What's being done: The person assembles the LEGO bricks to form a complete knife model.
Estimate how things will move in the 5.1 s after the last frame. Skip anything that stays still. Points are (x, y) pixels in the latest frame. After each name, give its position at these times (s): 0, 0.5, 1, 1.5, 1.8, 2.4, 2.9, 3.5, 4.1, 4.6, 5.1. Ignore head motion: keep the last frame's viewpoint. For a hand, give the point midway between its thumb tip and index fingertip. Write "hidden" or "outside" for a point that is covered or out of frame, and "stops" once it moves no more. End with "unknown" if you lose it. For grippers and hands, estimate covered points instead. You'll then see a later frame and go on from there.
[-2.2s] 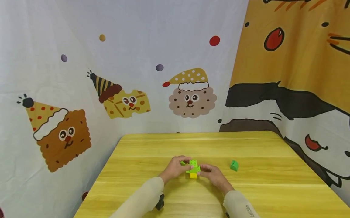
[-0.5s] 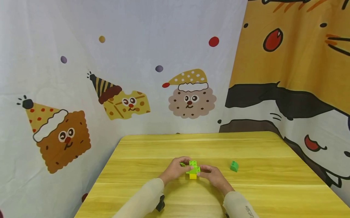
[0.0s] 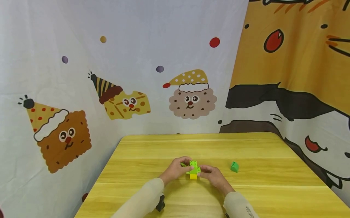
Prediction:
small lime green LEGO brick: (183, 165) (183, 165) (183, 165) (183, 165) (183, 165) (183, 162) (183, 162) (181, 160) (181, 155) (183, 153) (186, 154)
left hand: (195, 165) (192, 163) (183, 156) (181, 158) (183, 159) (184, 161) (183, 164) (181, 163) (182, 157) (184, 155) (186, 155)

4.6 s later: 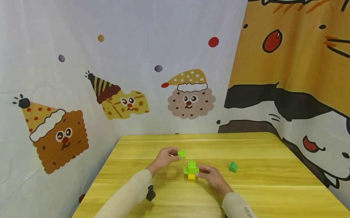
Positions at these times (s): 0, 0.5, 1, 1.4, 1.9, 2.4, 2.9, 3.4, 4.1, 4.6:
small lime green LEGO brick: (182, 154) (184, 154) (187, 155) (190, 157) (192, 160) stops
left hand: (182, 155) (185, 155) (188, 157) (191, 159) (192, 162) stops

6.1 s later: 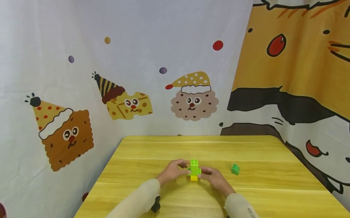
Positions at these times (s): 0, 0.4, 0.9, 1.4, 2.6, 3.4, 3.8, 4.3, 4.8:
dark green sloped LEGO brick: (235, 170) (235, 170) (235, 170) (235, 170) (235, 169) (235, 169) (231, 167) (217, 162) (210, 156)
right hand: (199, 173) (200, 173) (205, 166) (228, 155) (238, 168) (238, 169) (234, 166) (219, 163) (211, 155)

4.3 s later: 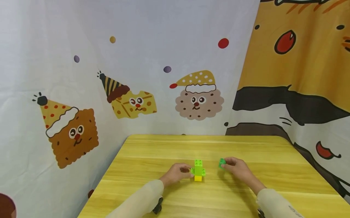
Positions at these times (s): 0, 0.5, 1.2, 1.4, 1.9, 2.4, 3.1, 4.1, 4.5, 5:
dark green sloped LEGO brick: (222, 163) (214, 156) (205, 153) (202, 154) (199, 157) stops
right hand: (223, 163) (216, 156) (207, 153) (204, 155) (201, 158) (200, 159) stops

